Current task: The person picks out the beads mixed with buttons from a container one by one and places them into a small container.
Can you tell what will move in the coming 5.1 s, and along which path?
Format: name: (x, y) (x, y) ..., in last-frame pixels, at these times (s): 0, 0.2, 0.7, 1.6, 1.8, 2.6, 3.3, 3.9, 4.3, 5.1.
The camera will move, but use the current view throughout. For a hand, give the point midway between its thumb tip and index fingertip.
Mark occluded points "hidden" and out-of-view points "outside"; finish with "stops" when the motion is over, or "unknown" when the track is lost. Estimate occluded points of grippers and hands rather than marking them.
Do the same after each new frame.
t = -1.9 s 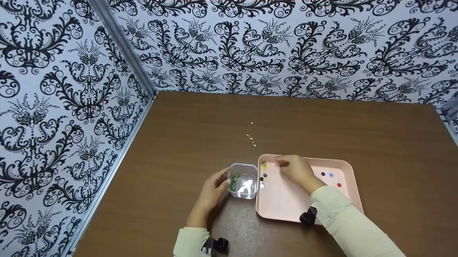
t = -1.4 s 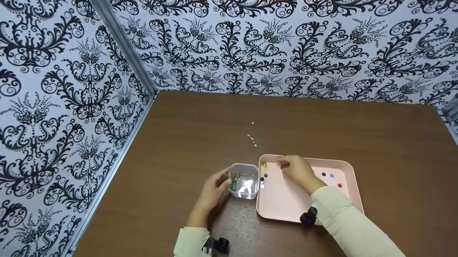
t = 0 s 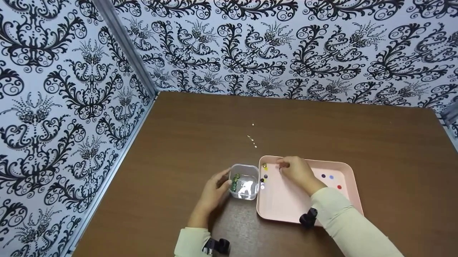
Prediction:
dark olive glass bead: hidden hidden (281, 165) (282, 162) (280, 162) (279, 162) (277, 162) (274, 163) (270, 164) (262, 166)
right hand: (281, 168) (282, 167) (283, 166) (282, 163) (282, 162) (281, 162) (280, 162) (276, 164) (273, 164) (263, 166)

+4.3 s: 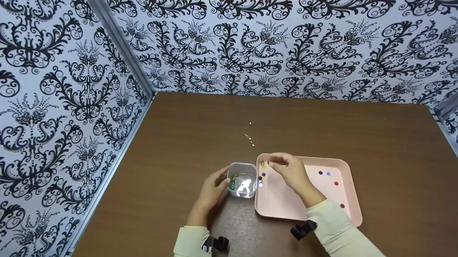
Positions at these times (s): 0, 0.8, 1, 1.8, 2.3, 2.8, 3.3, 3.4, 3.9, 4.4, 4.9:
dark olive glass bead: (268, 161) (259, 164) (258, 165) (253, 167) (250, 169) (248, 170) (246, 171) (245, 172) (244, 174) stops
right hand: (270, 162) (261, 164) (259, 165) (252, 167) (250, 168) (247, 170) (245, 173) (244, 173) (241, 175) stops

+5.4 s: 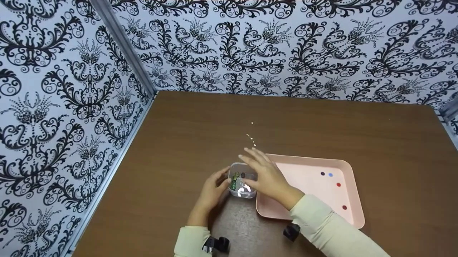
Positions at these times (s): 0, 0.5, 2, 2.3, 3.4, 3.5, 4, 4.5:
right hand: (242, 170) (246, 170) (267, 155) (271, 151) (270, 152) (269, 153) (268, 157) (268, 160)

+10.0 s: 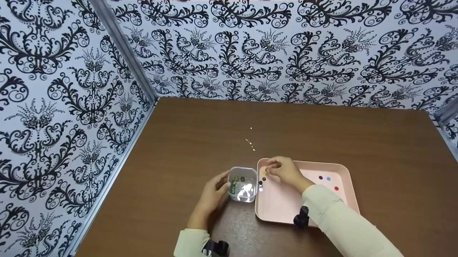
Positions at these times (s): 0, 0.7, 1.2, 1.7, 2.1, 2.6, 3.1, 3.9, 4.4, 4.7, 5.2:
yellow-green glass bead: (267, 169) (268, 168) (266, 167) (265, 165) (264, 163) (261, 164) (258, 164) (254, 164) (250, 166) (249, 167) (246, 171)
right hand: (269, 170) (270, 168) (270, 166) (269, 164) (268, 162) (264, 162) (261, 163) (256, 164) (253, 166) (251, 167) (247, 171)

